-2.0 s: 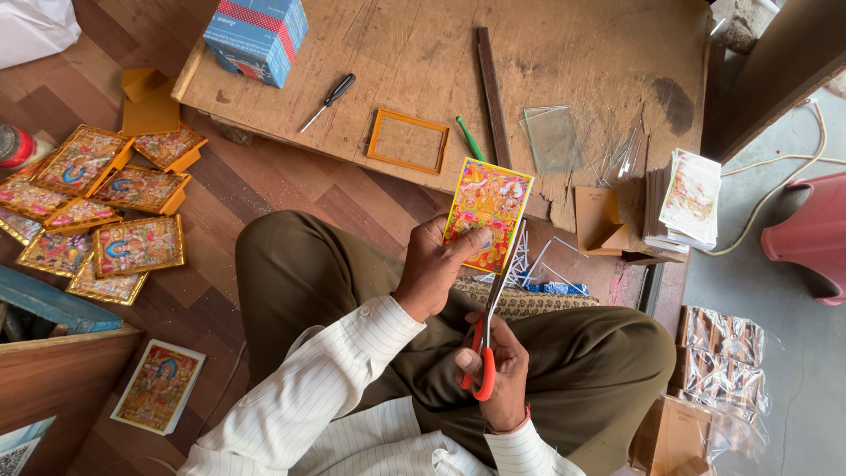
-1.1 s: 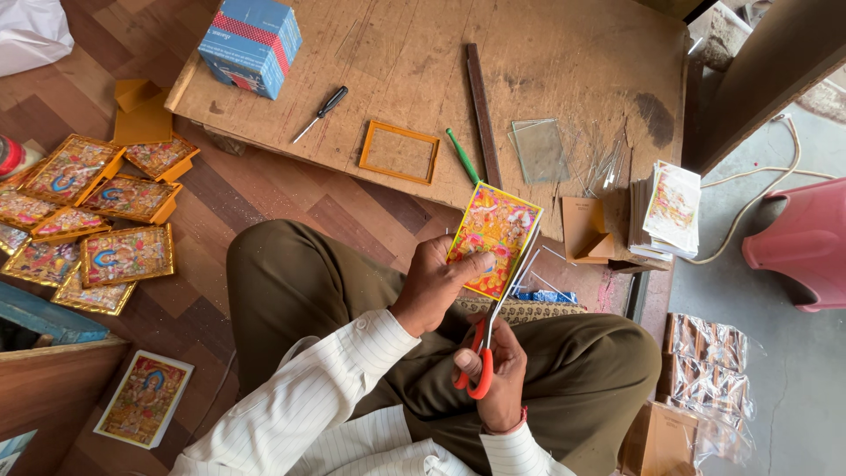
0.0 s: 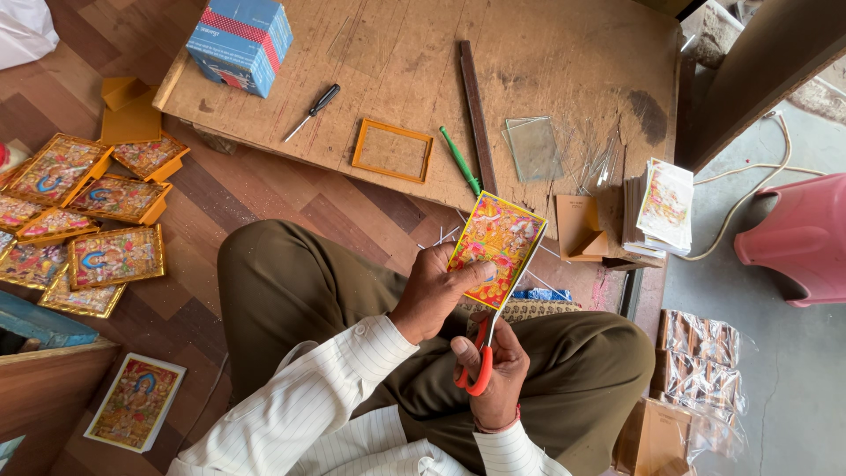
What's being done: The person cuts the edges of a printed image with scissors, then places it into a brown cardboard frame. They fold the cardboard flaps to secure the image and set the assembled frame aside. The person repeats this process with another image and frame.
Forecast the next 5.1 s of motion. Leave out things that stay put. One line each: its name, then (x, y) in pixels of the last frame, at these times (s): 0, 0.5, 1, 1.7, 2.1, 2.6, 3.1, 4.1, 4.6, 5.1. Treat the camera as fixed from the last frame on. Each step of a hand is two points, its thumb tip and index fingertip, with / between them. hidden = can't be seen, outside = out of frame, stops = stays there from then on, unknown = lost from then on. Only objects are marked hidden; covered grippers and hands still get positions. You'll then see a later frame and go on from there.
orange-handled scissors: (490, 327) (492, 325) (448, 347) (432, 337) stops
colourful printed deity picture: (498, 250) (498, 262) (463, 221) (434, 259) (434, 156) (402, 139) (398, 145) (400, 159) (391, 156) (388, 136)
orange and gold picture frame: (391, 151) (391, 151) (391, 151) (391, 151) (391, 151) (397, 154) (397, 146) (400, 160) (403, 168) (405, 165)
brown frame backing with stand: (582, 229) (582, 229) (582, 229) (582, 229) (582, 229) (582, 229) (582, 229) (572, 181) (421, 159) (410, 159)
left hand: (488, 267)/(497, 260) (488, 276)/(492, 272) (460, 242)/(458, 234) (421, 243)/(431, 240) (346, 117)/(340, 114) (365, 135)/(361, 126) (363, 141)/(360, 133) (367, 147)/(367, 144) (375, 130)/(374, 134) (370, 137)/(377, 135)
right hand: (456, 343)/(473, 318) (464, 337)/(475, 311) (430, 387)/(454, 357) (493, 283)/(488, 264) (468, 163)/(473, 153) (428, 144)/(438, 137) (485, 184)/(499, 171) (567, 208)/(608, 186) (440, 187)/(453, 150) (423, 175)/(433, 140)

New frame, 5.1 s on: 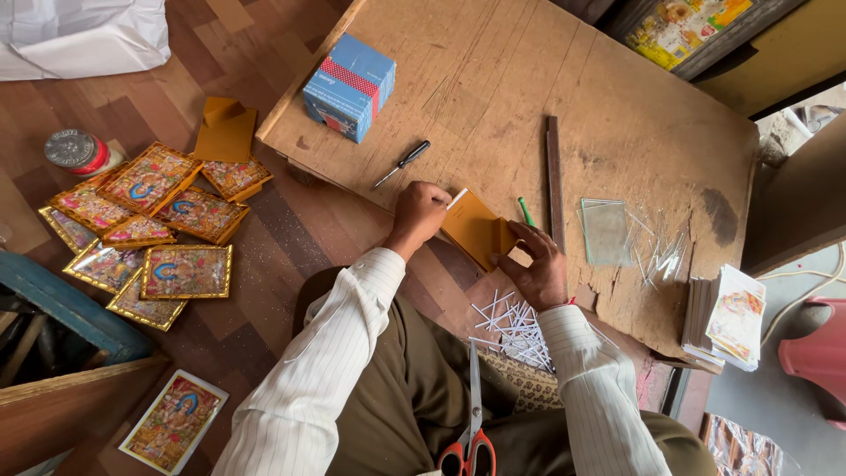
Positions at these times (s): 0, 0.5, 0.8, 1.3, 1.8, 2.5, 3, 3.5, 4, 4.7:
colourful printed deity picture: (457, 201) hidden hidden hidden hidden hidden hidden hidden hidden (480, 299)
orange and gold picture frame: (473, 237) (473, 229) (488, 237) (492, 267) (488, 269) (478, 289) (482, 295) (489, 295) (510, 286) (479, 299)
brown frame backing with stand: (477, 230) (476, 227) (489, 236) (493, 268) (489, 270) (479, 290) (483, 296) (490, 296) (511, 287) hidden
left hand: (442, 202)/(449, 200) (454, 208)/(454, 196) (461, 219)/(464, 206) (480, 263)/(483, 256) (484, 265)/(489, 259) (483, 253)/(486, 255) (478, 267)/(480, 268) (485, 265)/(489, 263) (490, 265)/(486, 263) (483, 250)/(484, 263)
right hand: (494, 255)/(510, 222) (489, 258)/(513, 222) (538, 271)/(526, 255) (539, 299)/(532, 289) (526, 313)/(520, 301) (515, 323)/(511, 311) (533, 329)/(523, 316) (524, 327)/(518, 319) (546, 329)/(544, 314) (506, 325)/(498, 330)

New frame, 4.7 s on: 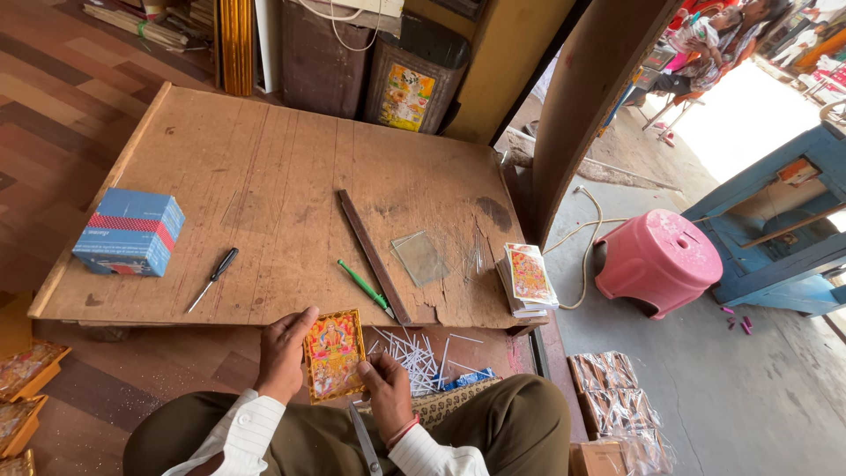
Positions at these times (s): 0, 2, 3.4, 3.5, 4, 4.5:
colourful printed deity picture: (333, 354) (366, 328) hidden hidden hidden hidden
orange and gold picture frame: (333, 354) (366, 328) (72, 357) outside outside hidden
brown frame backing with stand: hidden hidden (72, 357) outside outside hidden
left hand: (310, 309)/(319, 320) (332, 338)/(340, 333) (149, 370)/(97, 342) (61, 409)/(15, 387) (42, 400)/(20, 384) (304, 357)/(302, 335)
right hand: (361, 363)/(358, 372) (401, 352)/(390, 355) (388, 359)/(380, 359) (386, 364)/(379, 364) (356, 468)/(348, 446) unknown

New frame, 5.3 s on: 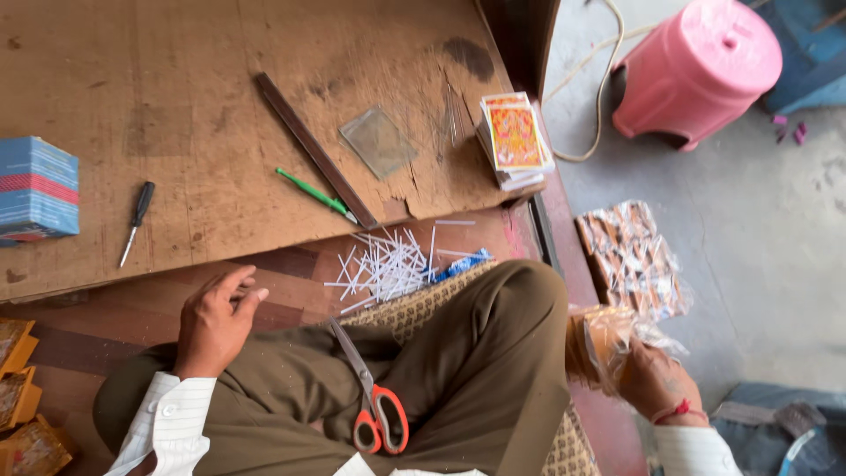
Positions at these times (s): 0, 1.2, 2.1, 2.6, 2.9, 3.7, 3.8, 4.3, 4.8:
orange and gold picture frame: hidden hidden hidden (680, 336) (555, 288) (415, 301) (398, 311) (383, 322) (326, 288)
brown frame backing with stand: hidden hidden hidden (680, 338) (554, 290) (413, 303) (397, 313) (381, 324) (385, 286)
open plastic packet of frames: (608, 346) (606, 341) (605, 330) (604, 337) stops
left hand: (261, 291)/(250, 270) (271, 294)/(258, 276) (273, 291)/(261, 273) (275, 291)/(263, 273) (384, 315)/(402, 295) (357, 316)/(350, 283) (361, 312)/(370, 294) (346, 320)/(359, 306) (310, 283)/(324, 278)
right hand: (619, 365)/(627, 340) (620, 366)/(630, 343) (609, 343)/(622, 342) (680, 317)/(674, 327) (597, 297)/(602, 267) (444, 298)/(445, 264) (432, 309)/(439, 270) (439, 297)/(427, 302) (426, 280)/(418, 260)

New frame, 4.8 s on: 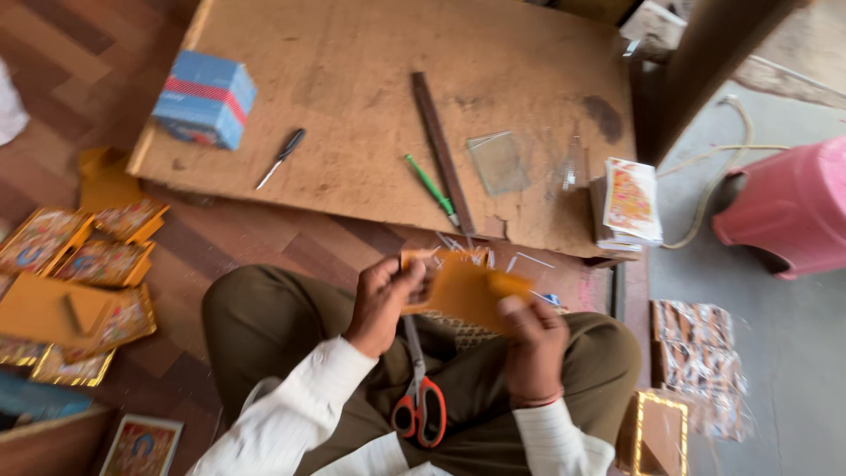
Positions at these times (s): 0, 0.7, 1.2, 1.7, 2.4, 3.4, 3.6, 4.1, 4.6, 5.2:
orange and gold picture frame: (426, 275) (358, 181) (354, 190) stops
brown frame backing with stand: (477, 294) (540, 209) (494, 204) (487, 295) (482, 336) (462, 362) (462, 363) (461, 359) (494, 311) (505, 282)
left hand: (419, 266)/(428, 266) (334, 175)/(336, 171) (390, 184)/(386, 173) (457, 262)/(467, 255) (484, 289)/(490, 267) (468, 301)/(458, 319) (472, 302)/(461, 319) (470, 301)/(464, 316) (455, 293)/(456, 285) (466, 309)/(464, 298)
right hand: (520, 303)/(514, 283) (553, 223)/(545, 227) (521, 239)/(521, 228) (527, 337)/(538, 300) (551, 341)/(560, 298) (503, 325)/(496, 322) (505, 327)/(497, 324) (504, 328)/(497, 329) (515, 346)/(509, 337) (513, 339)/(513, 321)

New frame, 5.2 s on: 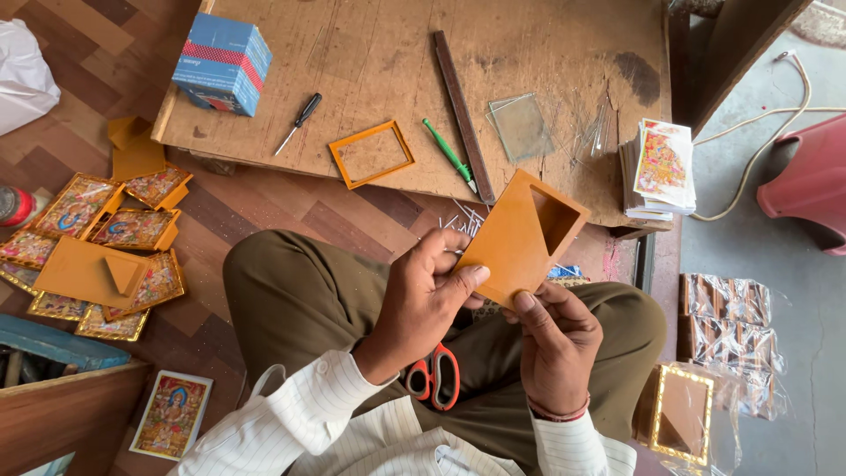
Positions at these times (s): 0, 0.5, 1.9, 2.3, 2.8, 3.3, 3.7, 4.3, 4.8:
brown frame backing with stand: (522, 241) (513, 238) (501, 234) (476, 244) (478, 312) (467, 315) (466, 315) (471, 311) (475, 311)
left hand: (480, 266)/(478, 256) (476, 266)/(480, 266) (481, 271)/(488, 263) (484, 291)/(491, 289) (489, 310)/(496, 282) (478, 270)/(483, 262) (474, 263)/(476, 269) stops
right hand: (529, 301)/(531, 282) (519, 301)/(523, 280) (523, 302)/(543, 278) (526, 288)/(527, 277) (508, 305)/(515, 282) (501, 312)/(507, 283) (501, 308)/(506, 282) (502, 309)/(510, 274) (510, 308)/(518, 280)

